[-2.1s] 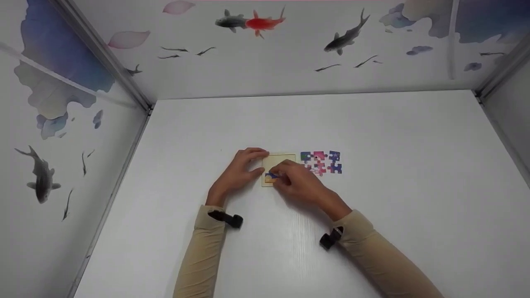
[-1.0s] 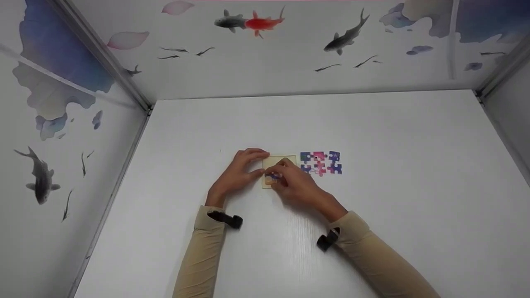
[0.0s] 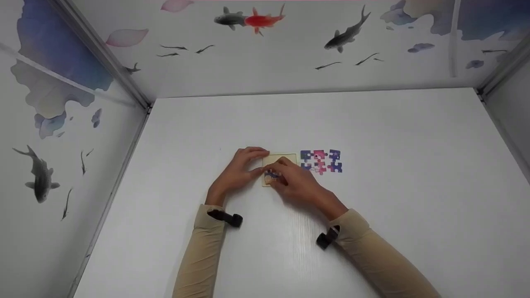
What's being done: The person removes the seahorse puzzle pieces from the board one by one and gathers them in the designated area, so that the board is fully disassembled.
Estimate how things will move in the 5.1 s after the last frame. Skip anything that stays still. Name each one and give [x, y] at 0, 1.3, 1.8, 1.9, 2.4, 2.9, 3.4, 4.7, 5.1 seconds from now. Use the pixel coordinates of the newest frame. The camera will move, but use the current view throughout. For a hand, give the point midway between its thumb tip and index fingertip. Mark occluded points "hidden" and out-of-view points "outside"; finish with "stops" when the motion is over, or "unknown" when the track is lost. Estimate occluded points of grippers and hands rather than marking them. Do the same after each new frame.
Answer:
blue and orange corner puzzle piece: [270, 177] [271, 178] [271, 177] [272, 176] [280, 172] [307, 179] [307, 180] hidden hidden
right hand: [271, 177] [271, 179] [271, 176] [272, 175] [281, 173] [308, 183] [308, 184] [281, 176] [280, 175]

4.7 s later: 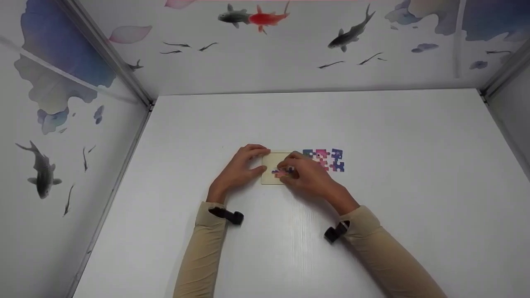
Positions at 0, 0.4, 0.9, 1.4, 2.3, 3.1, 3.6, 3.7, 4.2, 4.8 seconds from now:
pink and blue edge puzzle piece: [281, 174] [280, 173] [278, 173] [313, 176] [324, 178] hidden hidden hidden hidden hidden
right hand: [283, 174] [282, 174] [281, 172] [310, 177] [327, 180] [313, 175] [292, 175] stops

